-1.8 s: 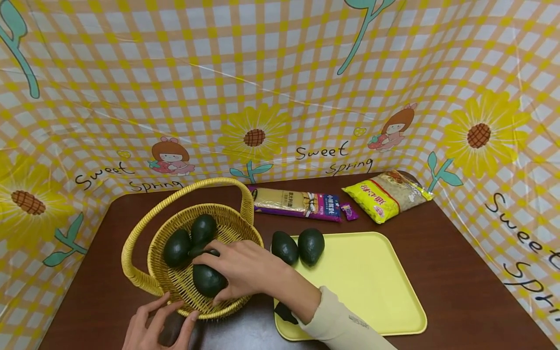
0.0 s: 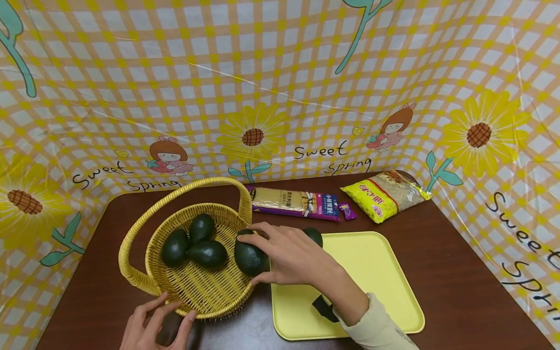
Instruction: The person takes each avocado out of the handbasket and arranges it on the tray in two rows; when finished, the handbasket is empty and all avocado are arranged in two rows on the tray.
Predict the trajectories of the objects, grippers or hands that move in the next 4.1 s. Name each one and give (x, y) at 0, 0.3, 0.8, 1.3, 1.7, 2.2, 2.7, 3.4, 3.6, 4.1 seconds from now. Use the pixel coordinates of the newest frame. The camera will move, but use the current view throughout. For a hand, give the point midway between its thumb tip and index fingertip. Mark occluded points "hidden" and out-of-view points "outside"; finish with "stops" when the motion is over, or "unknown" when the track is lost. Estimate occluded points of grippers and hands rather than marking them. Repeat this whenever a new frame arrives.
dark green avocado: (250, 255) (258, 252) (272, 250) (287, 248) (301, 245) (314, 243) (328, 240) (335, 242) stops
right hand: (260, 260) (268, 257) (281, 254) (297, 252) (310, 248) (325, 245) (336, 242) (344, 244) stops

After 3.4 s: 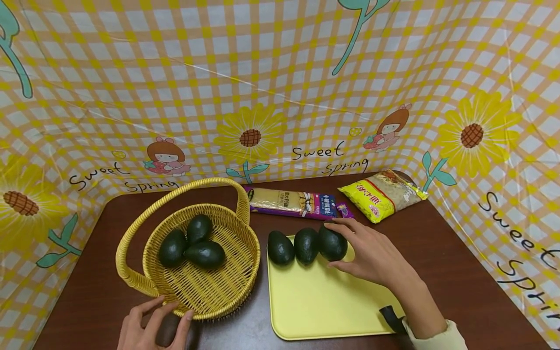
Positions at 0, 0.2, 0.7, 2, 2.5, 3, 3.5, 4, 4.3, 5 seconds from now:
right hand: (341, 244) (343, 244) (345, 246) (342, 247) (343, 246) (334, 241) (315, 239) (301, 244) (290, 248) (270, 259)

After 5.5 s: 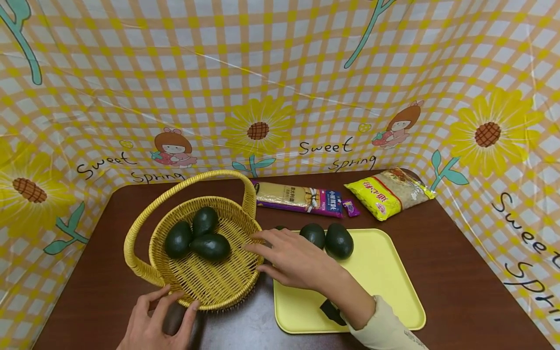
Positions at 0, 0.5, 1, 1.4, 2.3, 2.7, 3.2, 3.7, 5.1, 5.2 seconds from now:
dark green avocado: (211, 247) (211, 247) (211, 247) (211, 247) (211, 247) (211, 247) (211, 247) (209, 248) (222, 259) (222, 258)
right hand: (265, 256) (260, 254) (254, 254) (249, 255) (238, 254) (234, 252) (229, 248) (228, 249) (231, 262) (231, 262)

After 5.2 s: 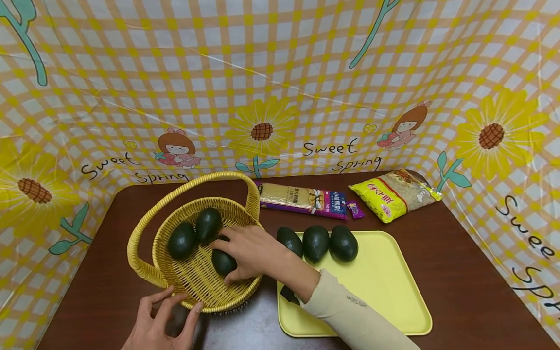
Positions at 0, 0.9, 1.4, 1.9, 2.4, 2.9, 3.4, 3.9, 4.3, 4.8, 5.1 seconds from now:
dark green avocado: (225, 260) (233, 257) (239, 256) (246, 257) (250, 257) (260, 260) (270, 265) (281, 272) (287, 279) (292, 290) (293, 295)
right hand: (234, 263) (241, 262) (246, 261) (252, 263) (256, 262) (265, 264) (276, 269) (285, 276) (293, 283) (297, 293) (298, 298)

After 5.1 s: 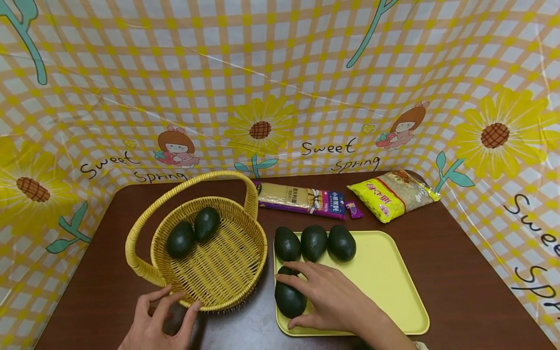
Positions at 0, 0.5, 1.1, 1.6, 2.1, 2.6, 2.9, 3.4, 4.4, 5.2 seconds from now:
right hand: (296, 298) (298, 303) (297, 303) (297, 302) (292, 291) (279, 278) (271, 271) (257, 267) (236, 254) (222, 238)

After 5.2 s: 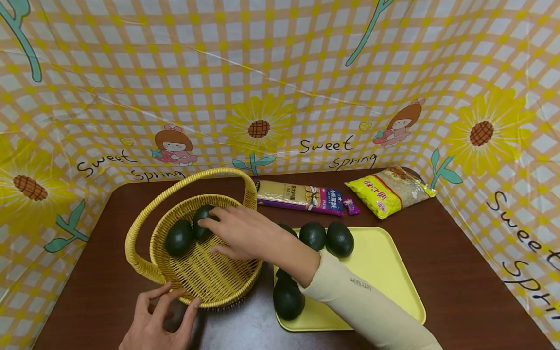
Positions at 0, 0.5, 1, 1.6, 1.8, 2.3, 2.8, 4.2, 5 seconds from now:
dark green avocado: (205, 222) (204, 222) (203, 224) (203, 226) (202, 227) (202, 229) (202, 229) (205, 225) (214, 232)
right hand: (221, 236) (217, 227) (214, 224) (213, 225) (213, 226) (214, 233) (212, 230) (215, 229) (224, 235)

